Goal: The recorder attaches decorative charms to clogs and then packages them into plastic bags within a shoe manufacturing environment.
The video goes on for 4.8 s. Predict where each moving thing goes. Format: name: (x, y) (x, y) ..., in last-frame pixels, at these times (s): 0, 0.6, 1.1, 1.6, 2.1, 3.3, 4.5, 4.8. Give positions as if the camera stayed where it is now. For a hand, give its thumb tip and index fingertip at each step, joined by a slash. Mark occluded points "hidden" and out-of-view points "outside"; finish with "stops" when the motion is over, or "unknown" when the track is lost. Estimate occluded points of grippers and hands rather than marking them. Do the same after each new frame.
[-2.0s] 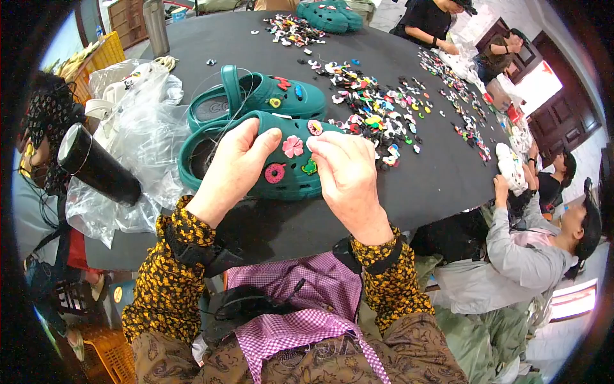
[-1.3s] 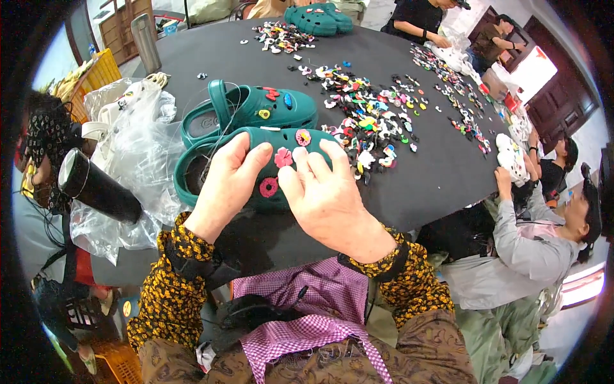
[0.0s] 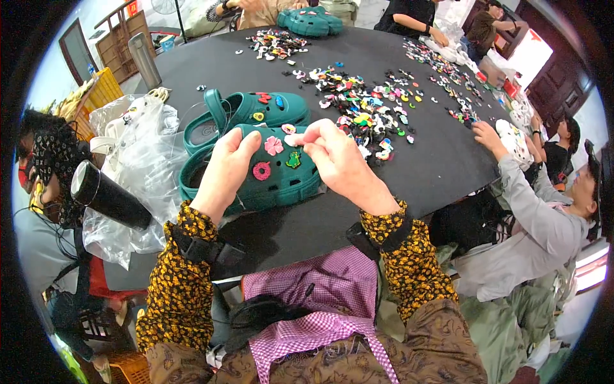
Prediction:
green clog with flower and dinosaur charms: (257, 170) (261, 168) (259, 168) (256, 171) (271, 210) stops
green clog with red bow charm: (249, 113) (249, 113) (249, 113) (249, 113) (248, 121) (242, 144) (284, 149) (283, 147)
white shoe charm: (291, 140) (297, 141) (290, 144) (285, 149) (298, 196) stops
small shoe charm: hidden hidden hidden hidden hidden (301, 153) (308, 138) (311, 137)
left hand: (257, 134)/(250, 150) (264, 132)/(254, 149) (263, 132)/(245, 151) (259, 136)/(246, 155) (230, 119)/(220, 117) (227, 161)/(217, 144) (272, 153)/(264, 156) (272, 152)/(267, 149)
right hand: (309, 147)/(305, 139) (315, 152)/(306, 142) (304, 162)/(295, 150) (299, 164)/(286, 149) (357, 135)/(350, 130) (306, 172)/(304, 168) (321, 138)/(316, 135) (320, 141)/(319, 138)

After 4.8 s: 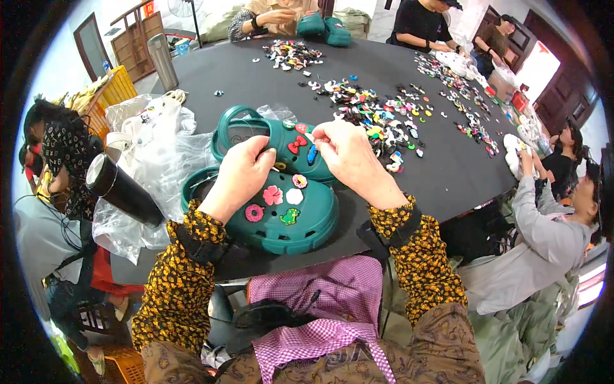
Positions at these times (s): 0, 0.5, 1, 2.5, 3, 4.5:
green clog with red bow charm: (283, 147) (284, 148) (289, 144) (290, 143) (290, 142) (317, 134)
small shoe charm: (311, 137) (316, 132) (323, 132) (320, 131) (318, 135) hidden
left hand: (272, 152)/(268, 149) (274, 153)/(270, 146) (283, 149)/(277, 140) (287, 151)/(280, 144) (287, 153)/(284, 142) (173, 176)/(173, 149)
right hand: (320, 141)/(319, 138) (322, 137)/(324, 134) (332, 138)/(333, 133) (336, 150)/(327, 140) (330, 151)/(321, 143) (268, 170)/(288, 154)

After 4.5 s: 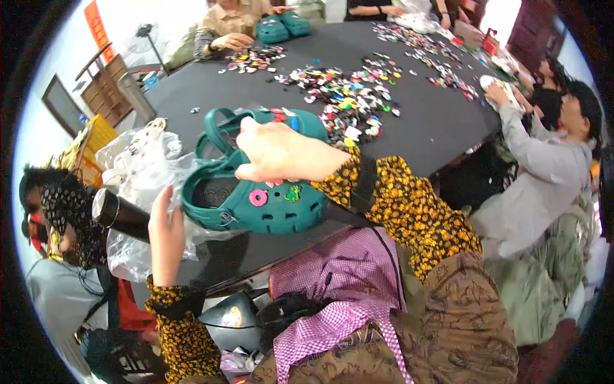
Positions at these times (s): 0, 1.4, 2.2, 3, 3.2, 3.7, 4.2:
green clog with flower and dinosaur charms: (257, 199) (316, 179) (377, 140) (329, 167) (338, 167) (346, 171) (348, 180)
green clog with red bow charm: (273, 127) (291, 115) (307, 116) stops
clear plastic bag: (173, 187) (181, 202) (273, 157) (241, 150) (256, 157) (259, 163) (259, 158)
left hand: (176, 209)/(169, 186) (102, 190)/(99, 175) (282, 231)/(235, 137) (211, 157)/(226, 130) (258, 167)/(272, 155) (248, 166)/(264, 147) (287, 177)/(292, 155)
right hand: (245, 172)/(259, 153) (311, 154)/(311, 128) (293, 167)/(281, 142) (348, 151)/(343, 134) (326, 176)/(320, 170) (299, 162)/(302, 154) (307, 153)/(308, 146)

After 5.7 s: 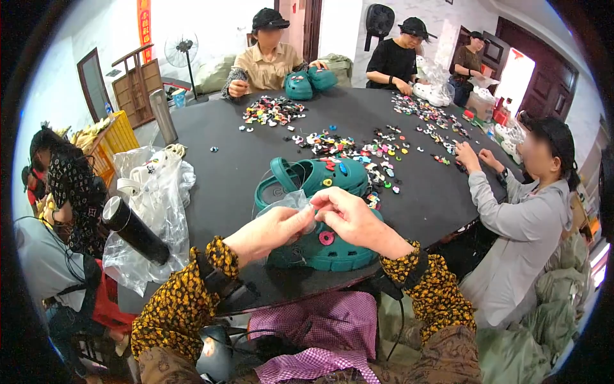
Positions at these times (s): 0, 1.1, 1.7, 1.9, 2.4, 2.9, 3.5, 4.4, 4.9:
green clog with flower and dinosaur charms: (324, 246) (325, 239) (321, 242) (319, 239) (405, 165) (416, 167) stops
green clog with red bow charm: (315, 180) (315, 180) (323, 174) (325, 174) (428, 114) (445, 164) stops
clear plastic bag: (293, 209) (282, 226) (275, 225) (275, 222) (397, 133) (414, 122) hidden hidden hidden
left hand: (313, 212)/(310, 232) (234, 199)/(240, 196) (221, 201)/(227, 200) (220, 204)/(226, 203) (218, 204)/(225, 204) (209, 208)/(216, 207) (192, 362)/(195, 362) (227, 362)/(240, 371) outside/(230, 375)
right hand: (323, 214)/(314, 202) (325, 181)/(316, 169) (312, 212)/(314, 203) (312, 200)/(311, 195) (426, 134)/(428, 129) (428, 205)/(428, 196) (427, 347)/(427, 344) (429, 373)/(427, 370) outside

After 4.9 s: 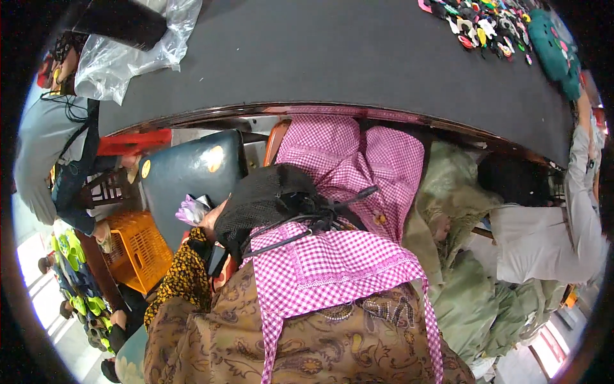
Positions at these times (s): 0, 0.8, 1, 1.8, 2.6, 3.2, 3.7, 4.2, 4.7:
green woven sack: (446, 202) (446, 202) (446, 202) (446, 202) (446, 202) (446, 202) (446, 202) (451, 219) (464, 223)
left hand: (235, 209)/(242, 194) (203, 214)/(216, 218) (203, 217)/(217, 221) (199, 197)/(212, 199) (232, 146)/(232, 136) (236, 147)/(237, 143) (236, 155)/(242, 152) (288, 159)/(296, 150) (386, 191)/(398, 187)
right hand: (411, 279)/(410, 273) (391, 292)/(385, 287) (390, 296)/(383, 292) (389, 306)/(380, 301) (377, 181)/(384, 175) (373, 182)/(376, 177) (389, 192)/(391, 187) (426, 173)/(431, 173) (411, 160)/(417, 157)

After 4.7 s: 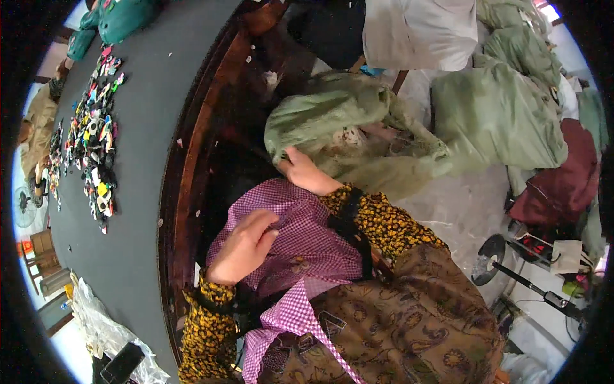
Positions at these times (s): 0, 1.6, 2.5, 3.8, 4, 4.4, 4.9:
bagged pair of white clogs: (350, 139) (371, 147) (390, 141) hidden hidden (68, 47) (120, 48)
green woven sack: (350, 134) (325, 147) stops
left hand: (273, 234)/(274, 218) (286, 197)/(283, 183) (281, 215)/(280, 199) unknown
right hand: (277, 161)/(278, 150) (349, 165)/(350, 157) (401, 144)/(406, 154) unknown

